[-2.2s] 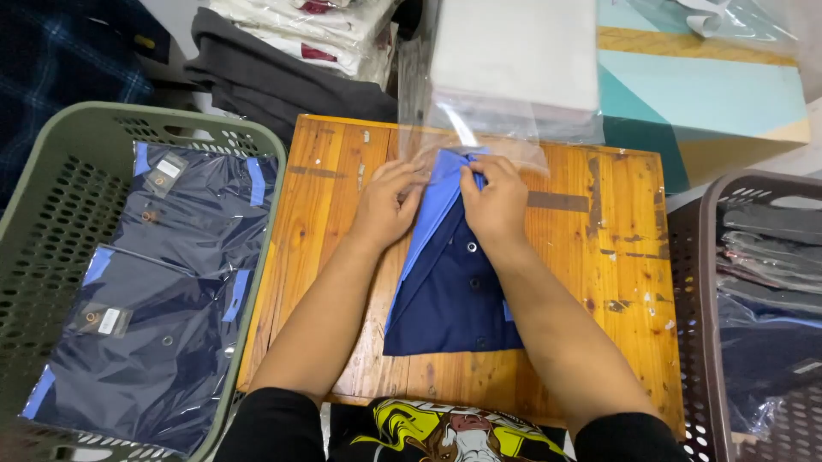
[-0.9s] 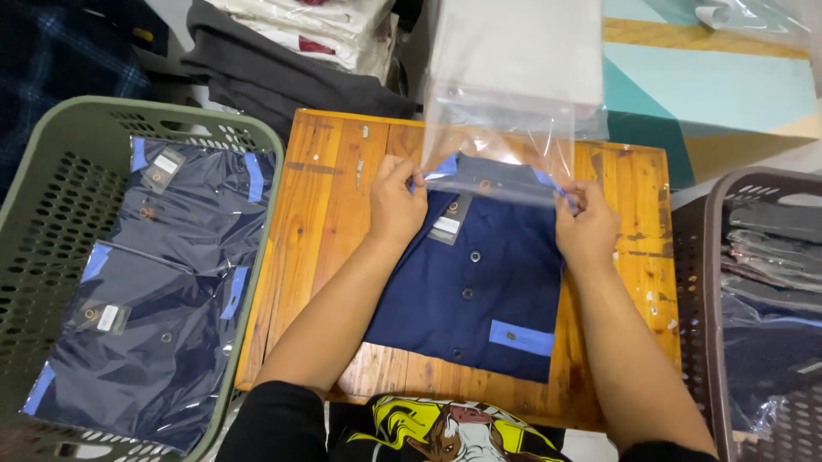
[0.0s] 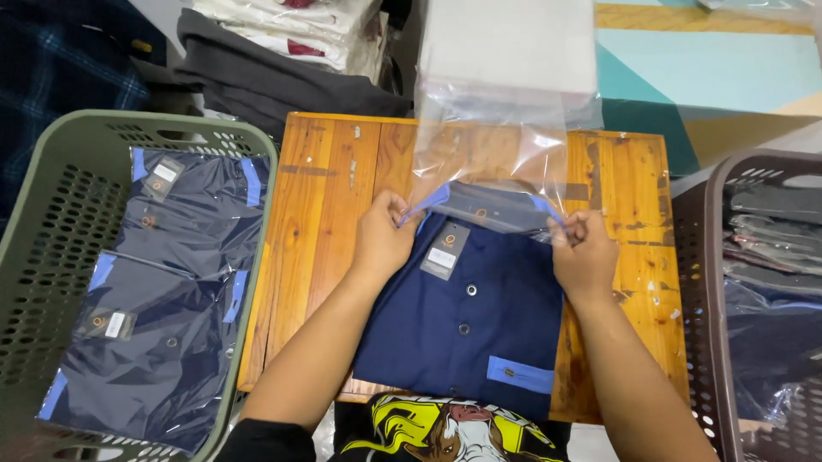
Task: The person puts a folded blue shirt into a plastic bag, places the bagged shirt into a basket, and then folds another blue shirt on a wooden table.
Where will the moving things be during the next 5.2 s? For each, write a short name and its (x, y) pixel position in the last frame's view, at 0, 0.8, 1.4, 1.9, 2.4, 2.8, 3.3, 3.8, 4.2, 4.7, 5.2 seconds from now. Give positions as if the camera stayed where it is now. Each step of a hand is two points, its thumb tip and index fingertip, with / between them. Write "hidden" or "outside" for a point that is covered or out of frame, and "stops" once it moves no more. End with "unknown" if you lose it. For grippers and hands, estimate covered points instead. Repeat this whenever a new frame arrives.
clear plastic bag: (491, 148) (490, 146) (480, 154) (482, 153) (483, 151) (509, 180) (503, 187) (502, 187) (504, 189) (492, 208) (484, 230)
left hand: (420, 216)/(405, 213) (429, 204)/(431, 199) (436, 198)/(436, 197) (460, 250)/(432, 178) (438, 191)/(427, 180) (451, 210)/(445, 191) (444, 237)/(437, 212) (443, 220)/(437, 204) (443, 213)/(446, 206) (420, 248)/(431, 229) (401, 278)/(414, 258)
right hand: (553, 222)/(569, 226) (475, 219)/(477, 206) (474, 227)/(485, 236) (492, 248)/(511, 232) (550, 204)/(548, 200) (563, 238)/(562, 225) (552, 253)/(565, 253) (547, 237)/(561, 251) (538, 236)/(540, 228) (551, 272)/(548, 244) (545, 310)/(543, 265)

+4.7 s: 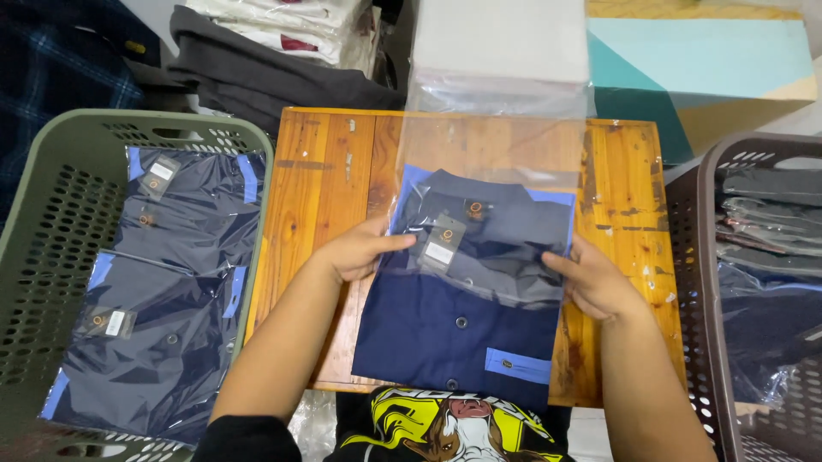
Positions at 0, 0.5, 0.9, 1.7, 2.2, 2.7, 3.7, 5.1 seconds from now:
folded navy and blue shirt: (467, 285) (464, 295) (478, 275) (480, 239) (474, 250) (480, 250) (478, 261) (474, 298)
clear plastic bag: (488, 195) (481, 217) (483, 203) (482, 194) (471, 184) (484, 181) (486, 193) (478, 241)
left hand: (417, 236)/(429, 218) (400, 267)/(412, 247) (419, 254)/(421, 231) (412, 244)/(398, 216) (413, 192)/(391, 189) (413, 178)/(405, 177) (437, 199)/(416, 201) (406, 290)/(403, 249)
right hand: (548, 257)/(545, 230) (543, 295)/(540, 252) (550, 258)/(549, 236) (535, 256)/(563, 214) (550, 195)/(565, 192) (559, 190)/(557, 191) (554, 206)/(549, 211) (555, 301)/(574, 255)

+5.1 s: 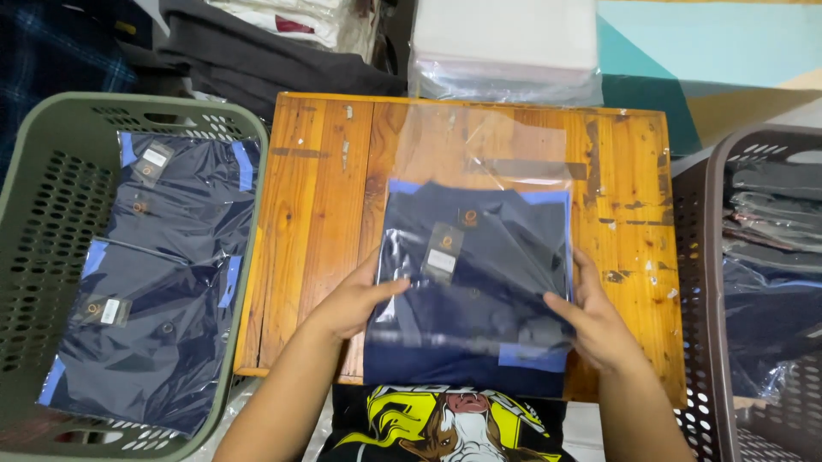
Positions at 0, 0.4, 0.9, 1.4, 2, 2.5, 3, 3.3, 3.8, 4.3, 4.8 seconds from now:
folded navy and blue shirt: (471, 289) (479, 222) (477, 232) (473, 232) (465, 221) (458, 216) (465, 217) (463, 205) (465, 193) (453, 181) (437, 183)
clear plastic bag: (477, 231) (476, 161) (472, 175) (467, 173) (461, 166) (455, 171) (459, 170) (460, 171) (464, 167) (450, 163) (443, 167)
left hand: (403, 281)/(400, 238) (421, 219)/(402, 181) (448, 296)/(429, 207) (403, 310)/(362, 255) (454, 310)/(458, 279) (451, 304)/(450, 285) (458, 225)/(463, 221) (458, 250)/(436, 211) (421, 199)/(433, 193) (385, 195)/(419, 194) (404, 200)/(453, 194)
right hand: (554, 293)/(575, 246) (546, 225)/(579, 164) (469, 327)/(475, 299) (543, 295)/(591, 265) (463, 331)/(478, 278) (448, 327)/(455, 299) (441, 315)/(461, 297) (489, 291)/(482, 290) (499, 275)/(485, 274) (502, 261)/(487, 256) (481, 268)/(467, 261)

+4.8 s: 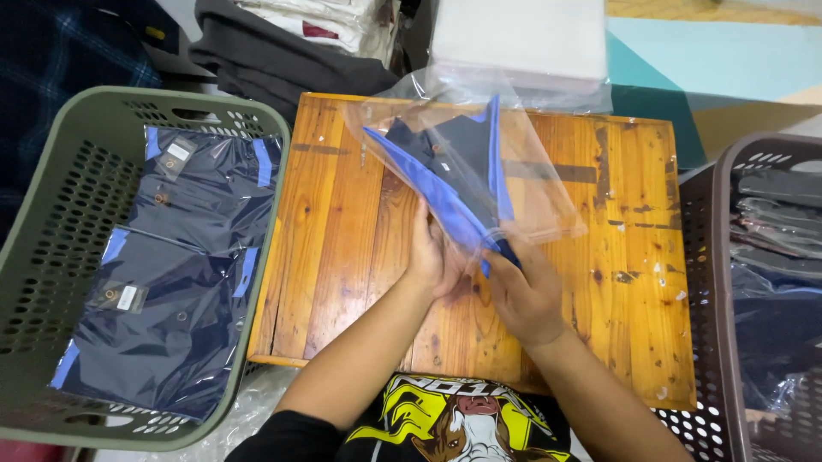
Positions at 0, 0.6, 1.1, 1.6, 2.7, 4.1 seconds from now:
folded navy and blue shirt: (455, 177) (443, 159) (441, 161) (446, 183) (484, 188) (483, 183)
clear plastic bag: (460, 163) (448, 161) (452, 182) (462, 193) (488, 194) (489, 196)
left hand: (421, 194)/(467, 191) (423, 197)/(460, 210) (445, 224)/(468, 238) (401, 198)/(403, 213) (414, 215)/(413, 210) (499, 310)/(497, 310)
right hand: (496, 257)/(483, 250) (473, 244)/(464, 236) (462, 244)/(460, 221) (454, 263)/(495, 207) (533, 274)/(554, 235) (442, 256)/(426, 216)

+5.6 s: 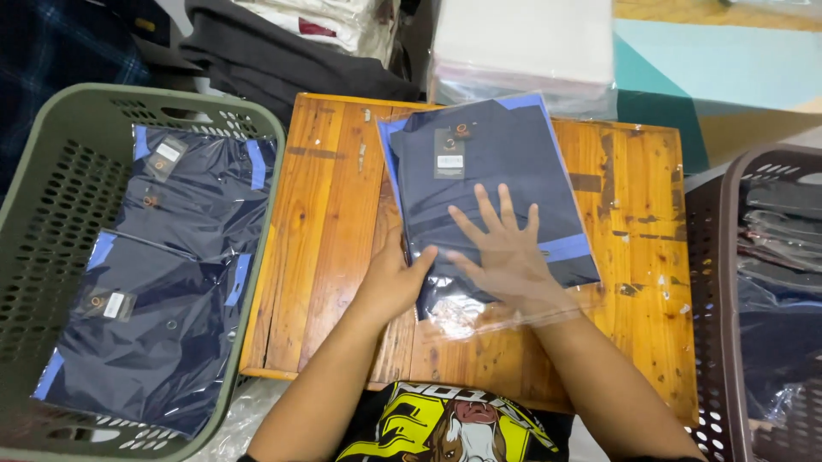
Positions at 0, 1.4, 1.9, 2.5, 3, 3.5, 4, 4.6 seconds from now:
folded navy and blue shirt: (487, 205) (486, 200) (478, 194) (482, 194) (480, 193) (477, 190) (478, 196) (477, 199)
clear plastic bag: (489, 214) (489, 213) (478, 199) (482, 200) (480, 199) (477, 190) (481, 210) (481, 212)
left hand: (436, 249)/(414, 226) (398, 148)/(401, 149) (388, 137)/(380, 132) (409, 148)/(392, 126) (402, 152)/(397, 152) (410, 150)/(403, 147) (392, 145)/(375, 139) (395, 164)/(372, 143)
right hand: (449, 255)/(451, 209) (431, 210)/(441, 176) (427, 199)/(395, 150) (417, 215)/(402, 150) (423, 207)/(406, 144) (418, 198)/(410, 149) (422, 231)/(406, 192) (412, 248)/(403, 207)

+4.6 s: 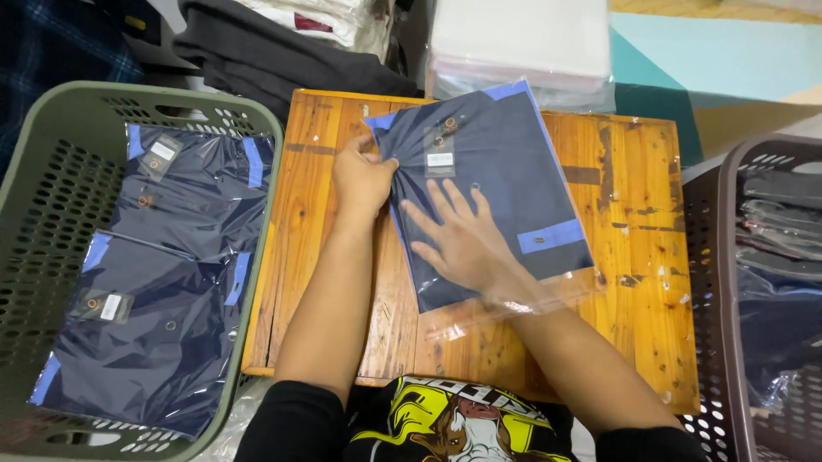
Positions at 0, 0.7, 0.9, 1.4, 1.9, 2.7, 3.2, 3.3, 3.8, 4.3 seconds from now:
left hand: (394, 160)/(371, 139) (399, 153)/(377, 146) (398, 172)/(374, 176) (394, 176)/(367, 141) (473, 209)/(454, 156) (439, 183)/(447, 148) (404, 239)/(410, 186) (405, 224)/(416, 188) (358, 189)/(342, 155) (349, 189)/(337, 156)
right hand: (414, 243)/(404, 203) (552, 364)/(533, 334) (603, 236)/(604, 226) (560, 236)/(562, 237) (525, 217)/(561, 171) (505, 176)/(530, 138) (430, 328)/(444, 253) (452, 304)/(465, 245) (536, 263)/(516, 216) (604, 209)/(607, 168)

